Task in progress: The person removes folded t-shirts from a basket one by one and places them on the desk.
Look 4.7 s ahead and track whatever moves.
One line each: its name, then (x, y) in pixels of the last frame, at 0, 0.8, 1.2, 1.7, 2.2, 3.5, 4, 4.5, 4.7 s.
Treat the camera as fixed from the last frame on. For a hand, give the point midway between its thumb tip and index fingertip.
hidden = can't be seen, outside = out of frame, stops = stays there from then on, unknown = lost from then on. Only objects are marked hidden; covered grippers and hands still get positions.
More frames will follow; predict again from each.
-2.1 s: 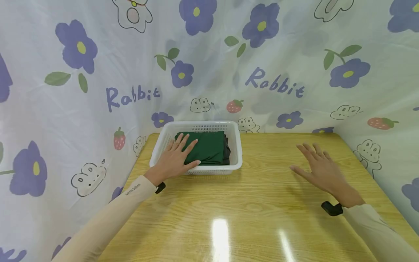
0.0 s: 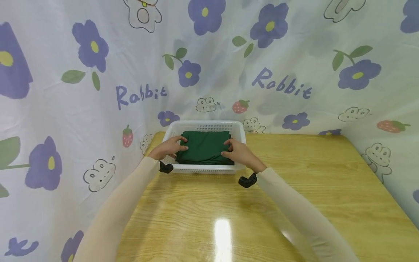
dark green folded t-shirt: (205, 147) (205, 147) (205, 146) (204, 145) (205, 142) (229, 135) (244, 135) (262, 135) (267, 135)
left hand: (180, 144) (182, 144) (184, 146) (183, 143) (183, 143) (206, 135) (222, 133) (240, 133) (246, 133)
right hand: (216, 149) (209, 145) (208, 146) (208, 144) (211, 142) (238, 135) (254, 134) (273, 135) (279, 136)

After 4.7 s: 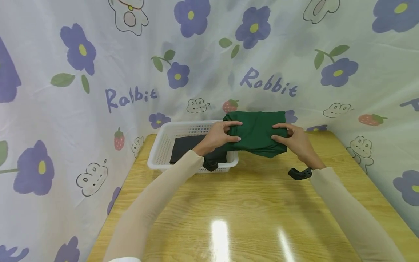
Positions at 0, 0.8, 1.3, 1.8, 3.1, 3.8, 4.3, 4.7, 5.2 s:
dark green folded t-shirt: (255, 132) (278, 139) (287, 143) (288, 146) (285, 150) stops
left hand: (235, 131) (259, 137) (268, 141) (272, 146) (269, 151) (270, 152) (268, 146) (257, 139) (221, 136)
right hand: (267, 132) (287, 138) (295, 143) (296, 147) (296, 151) (299, 151) (298, 144) (277, 138) (248, 137)

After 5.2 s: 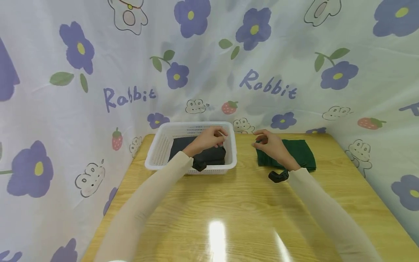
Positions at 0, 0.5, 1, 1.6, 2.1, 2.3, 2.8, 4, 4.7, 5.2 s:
dark gray folded t-shirt: (199, 152) (199, 152) (199, 152) (194, 150) (193, 150) (194, 150) (194, 145) (214, 142) (241, 153) (260, 163)
left hand: (220, 137) (190, 138) (175, 144) (174, 147) (175, 148) (175, 148) (173, 144) (188, 141) (213, 152) (232, 163)
right hand: (247, 139) (221, 143) (204, 148) (204, 147) (202, 147) (202, 146) (201, 142) (226, 139) (254, 150) (276, 161)

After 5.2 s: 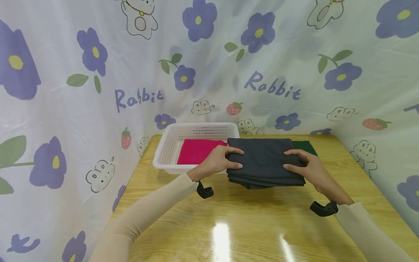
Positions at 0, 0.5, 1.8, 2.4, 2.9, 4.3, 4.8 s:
dark gray folded t-shirt: (264, 162) (278, 174) (284, 191) (283, 194) stops
left hand: (237, 161) (251, 173) (258, 192) (256, 197) (254, 198) (226, 158) (203, 141)
right hand: (280, 160) (295, 174) (298, 191) (298, 193) (297, 194) (260, 159) (236, 146)

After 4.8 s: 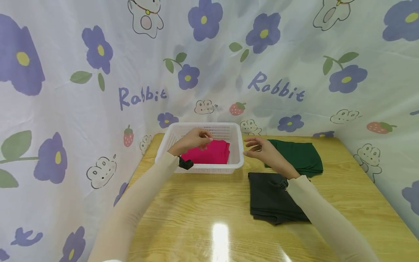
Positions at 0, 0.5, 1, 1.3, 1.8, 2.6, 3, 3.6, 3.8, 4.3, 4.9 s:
bright pink folded t-shirt: (207, 153) (207, 153) (207, 153) (207, 153) (202, 150) (203, 149) (201, 146) (202, 142) (204, 141) (213, 141) (226, 143)
left hand: (205, 141) (193, 137) (190, 142) (189, 145) (187, 148) (189, 151) (187, 145) (184, 142) (185, 142) (193, 143) (204, 146)
right hand: (238, 146) (216, 147) (210, 151) (211, 151) (212, 153) (207, 149) (208, 145) (208, 141) (211, 140) (220, 139) (234, 142)

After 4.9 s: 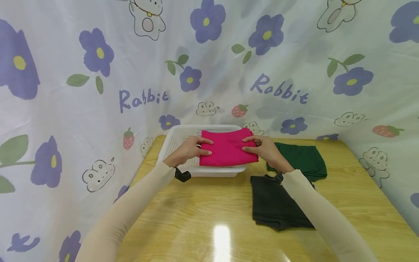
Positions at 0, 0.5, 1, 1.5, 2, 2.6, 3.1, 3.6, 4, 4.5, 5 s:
bright pink folded t-shirt: (228, 148) (242, 151) (260, 155) (273, 160) (290, 167) (314, 178) (330, 185) (349, 192) (354, 196) (350, 197) (350, 198)
left hand: (206, 149) (219, 152) (236, 157) (250, 161) (268, 168) (292, 180) (309, 187) (328, 193) (334, 196) (329, 200) (329, 200)
right hand: (236, 145) (251, 148) (270, 154) (285, 160) (303, 167) (328, 178) (342, 183) (360, 188) (366, 194) (363, 195) (363, 197)

